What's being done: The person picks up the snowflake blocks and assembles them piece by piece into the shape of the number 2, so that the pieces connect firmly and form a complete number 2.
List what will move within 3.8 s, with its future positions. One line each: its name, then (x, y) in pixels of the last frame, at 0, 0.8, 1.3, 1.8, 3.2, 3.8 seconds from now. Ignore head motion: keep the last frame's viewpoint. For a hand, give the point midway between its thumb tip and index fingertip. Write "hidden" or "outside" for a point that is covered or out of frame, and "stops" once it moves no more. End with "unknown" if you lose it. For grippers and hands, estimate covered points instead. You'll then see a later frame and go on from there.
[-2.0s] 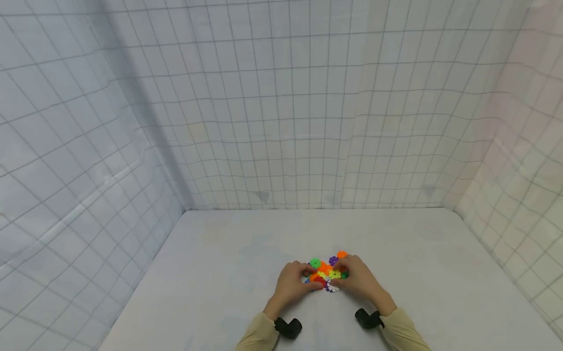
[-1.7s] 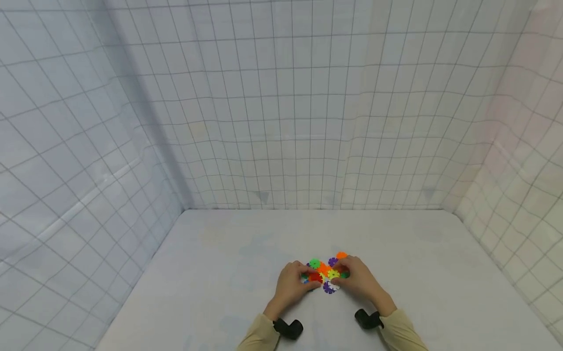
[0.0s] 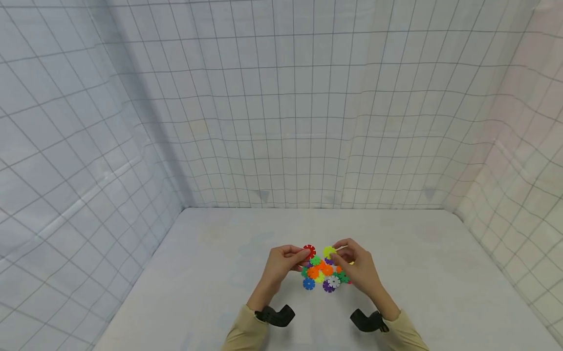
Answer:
yellow snowflake block: (330, 253) (325, 255) (324, 258) (321, 260) (313, 248) (311, 246)
right hand: (323, 253) (321, 257) (319, 262) (318, 265) (327, 281) (325, 274)

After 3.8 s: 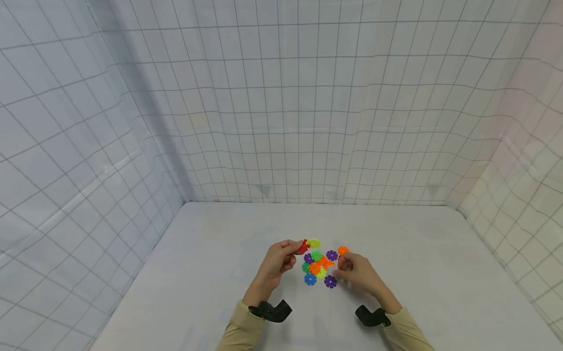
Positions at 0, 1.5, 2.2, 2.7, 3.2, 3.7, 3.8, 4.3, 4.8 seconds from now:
red snowflake block: (304, 247) (312, 253) (313, 254) (314, 252) (317, 250) (314, 251) (312, 250) (306, 247) (305, 246)
yellow snowflake block: (314, 243) (322, 255) (324, 255) (324, 253) (329, 250) (322, 249) (321, 249) stops
left hand: (292, 245) (300, 251) (301, 253) (302, 252) (310, 254) (304, 253) (303, 252) (299, 249) (296, 248)
right hand: (327, 270) (324, 251) (327, 253) (326, 252) (330, 247) (331, 246) (332, 246) (335, 258) (335, 270)

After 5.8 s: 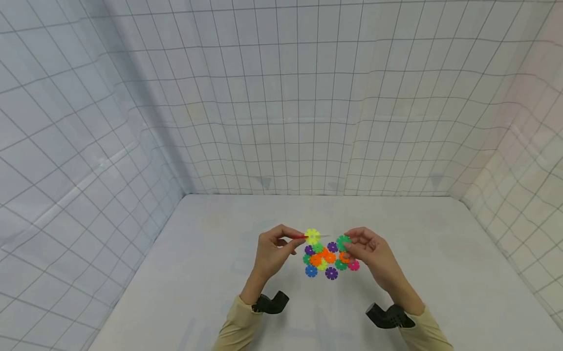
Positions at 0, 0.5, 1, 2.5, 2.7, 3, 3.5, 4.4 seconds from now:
red snowflake block: (300, 237) (299, 236) (301, 240) (304, 244) (305, 245) (306, 247) (303, 248) (300, 249)
left hand: (293, 239) (291, 237) (293, 240) (294, 244) (295, 245) (299, 248) (303, 245) (306, 248)
right hand: (336, 242) (336, 243) (337, 243) (337, 245) (336, 246) (335, 248) (331, 250) (328, 252)

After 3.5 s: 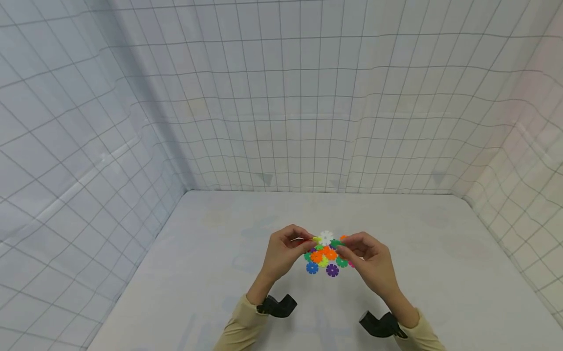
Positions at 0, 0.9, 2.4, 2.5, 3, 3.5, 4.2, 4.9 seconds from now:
green snowflake block: (337, 243) (335, 244) (333, 249) (333, 250) (331, 247) (329, 242) (325, 235) (328, 236)
pink snowflake block: (353, 264) (353, 264) (353, 264) (353, 264) (353, 264) (353, 264) (356, 259) (345, 239)
right hand: (332, 248) (329, 249) (327, 254) (327, 255) (324, 253) (339, 253) (345, 261) (337, 239)

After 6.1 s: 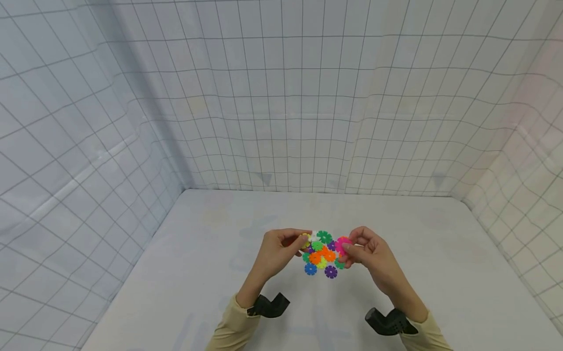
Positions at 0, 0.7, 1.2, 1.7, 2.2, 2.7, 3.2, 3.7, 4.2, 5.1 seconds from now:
red snowflake block: (297, 253) (294, 246) (293, 249) (294, 250) (294, 250) (290, 261) (288, 260) stops
yellow snowflake block: (305, 243) (305, 243) (301, 249) (300, 250) (300, 250) (298, 249) (296, 248) (294, 248) stops
green snowflake block: (325, 237) (324, 244) (323, 249) (323, 251) (320, 250) (315, 243) (313, 239) (309, 233) stops
pink snowflake block: (343, 245) (341, 250) (336, 251) (335, 253) (333, 252) (327, 242) (325, 237) (320, 229) (319, 228) (316, 227)
purple snowflake block: (331, 272) (331, 272) (331, 272) (331, 272) (331, 272) (331, 272) (331, 272) (330, 270) (330, 272) (329, 246)
left hand: (301, 236) (308, 243) (311, 250) (311, 252) (311, 252) (304, 244) (302, 240) (298, 234) stops
right hand: (336, 245) (332, 248) (328, 252) (327, 253) (325, 253) (334, 244) (320, 269) (323, 272) (324, 273) (321, 252)

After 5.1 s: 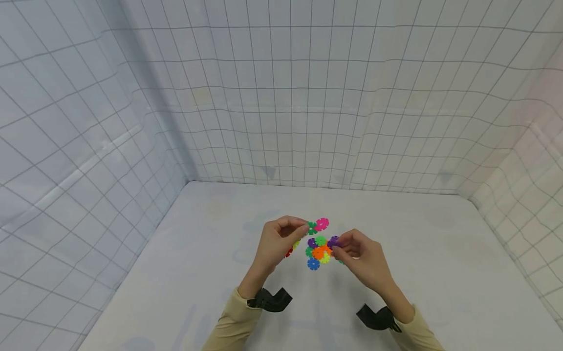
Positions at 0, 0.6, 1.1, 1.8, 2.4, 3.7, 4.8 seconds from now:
red snowflake block: (289, 253) (293, 258) (295, 264) (294, 267) (291, 268) (297, 229) (300, 228)
yellow snowflake block: (296, 244) hidden hidden hidden hidden (308, 225) (311, 229)
green snowflake block: (311, 227) (313, 230) (315, 235) (317, 238) (317, 244) (327, 228) (333, 235)
pink snowflake block: (322, 224) (323, 227) (326, 232) (327, 235) (327, 241) (338, 235) (343, 242)
purple snowflake block: (334, 244) (340, 241) (339, 239) (338, 240) (340, 243) (344, 247) (353, 250)
left hand: (299, 228) (302, 234) (305, 241) (309, 243) (308, 250) (292, 221) (292, 222)
right hand: (325, 249) (334, 248) (334, 245) (331, 248) (330, 253) (334, 241) (338, 237)

